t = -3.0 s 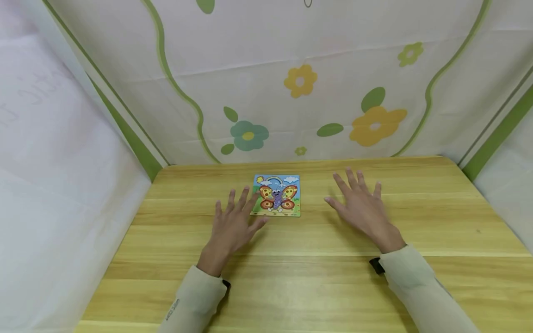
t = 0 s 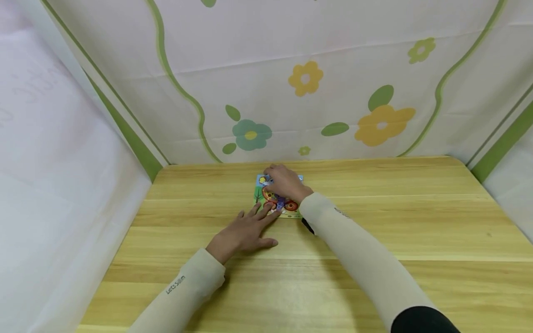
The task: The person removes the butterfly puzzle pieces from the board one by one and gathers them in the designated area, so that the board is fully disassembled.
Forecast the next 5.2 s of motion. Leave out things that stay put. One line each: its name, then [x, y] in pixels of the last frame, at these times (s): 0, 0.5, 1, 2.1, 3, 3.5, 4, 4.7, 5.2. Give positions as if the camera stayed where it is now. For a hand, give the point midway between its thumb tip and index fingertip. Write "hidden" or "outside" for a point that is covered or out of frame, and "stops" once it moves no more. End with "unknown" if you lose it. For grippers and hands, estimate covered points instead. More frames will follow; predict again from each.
sun and wing puzzle piece: [264, 183] [264, 183] [264, 183] [265, 183] [264, 182] [265, 182] [265, 182] [267, 181] [281, 177]
right hand: [263, 182] [262, 182] [262, 183] [262, 183] [261, 182] [263, 181] [264, 182] [265, 182] [281, 178]

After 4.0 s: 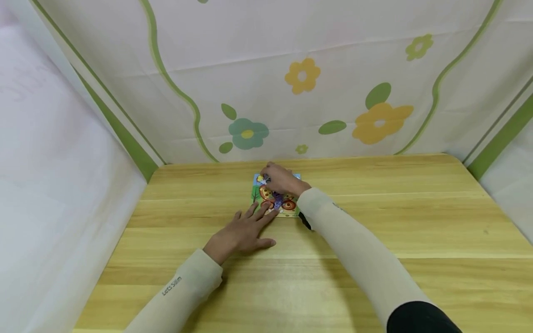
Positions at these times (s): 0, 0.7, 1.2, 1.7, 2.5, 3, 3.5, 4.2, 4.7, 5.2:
sun and wing puzzle piece: [262, 181] [264, 180] [278, 176] [305, 175] [320, 175] [319, 175] [320, 176] [319, 175] hidden hidden
right hand: [261, 181] [262, 181] [278, 178] [305, 176] [322, 175] [322, 175] [322, 174] [321, 175] [307, 173] [290, 177]

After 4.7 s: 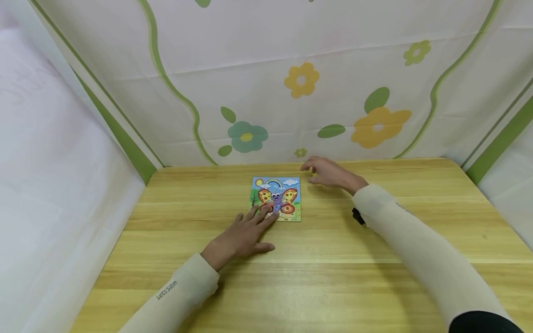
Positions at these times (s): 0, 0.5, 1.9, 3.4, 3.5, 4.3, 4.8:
right hand: [306, 176] [289, 180] [270, 186] stops

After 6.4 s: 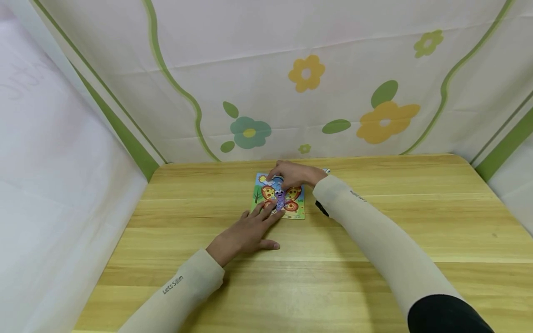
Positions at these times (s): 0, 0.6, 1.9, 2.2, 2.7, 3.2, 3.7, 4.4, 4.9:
blue rainbow puzzle piece: [277, 180] [278, 179] [332, 170] [342, 170] [348, 173] stops
right hand: [274, 186] [275, 185] [330, 172] [342, 172] [348, 175] [348, 175] [349, 175] [349, 174] [333, 172]

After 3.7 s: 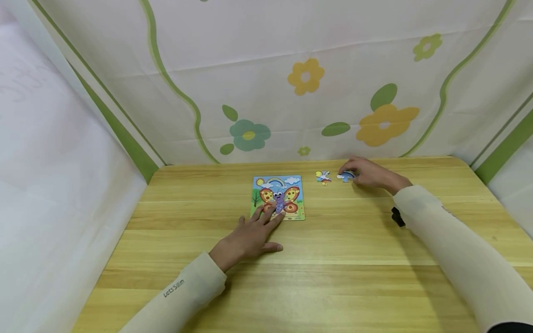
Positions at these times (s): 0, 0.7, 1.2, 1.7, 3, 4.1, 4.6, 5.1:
right hand: [348, 178] [348, 177] [332, 175] [307, 180] [288, 189] stops

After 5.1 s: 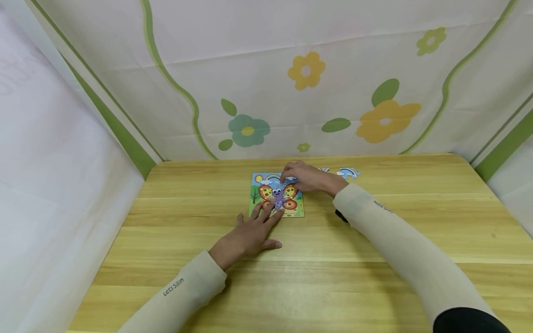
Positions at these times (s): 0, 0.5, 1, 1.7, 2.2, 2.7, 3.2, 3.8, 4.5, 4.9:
cloud and wing puzzle piece: [291, 180] [291, 181] [291, 181] [291, 181] [293, 181] [312, 176] [347, 170] [373, 173] stops
right hand: [287, 186] [287, 187] [287, 186] [287, 186] [289, 186] [308, 180] [344, 174] [371, 176] [375, 176] [375, 173]

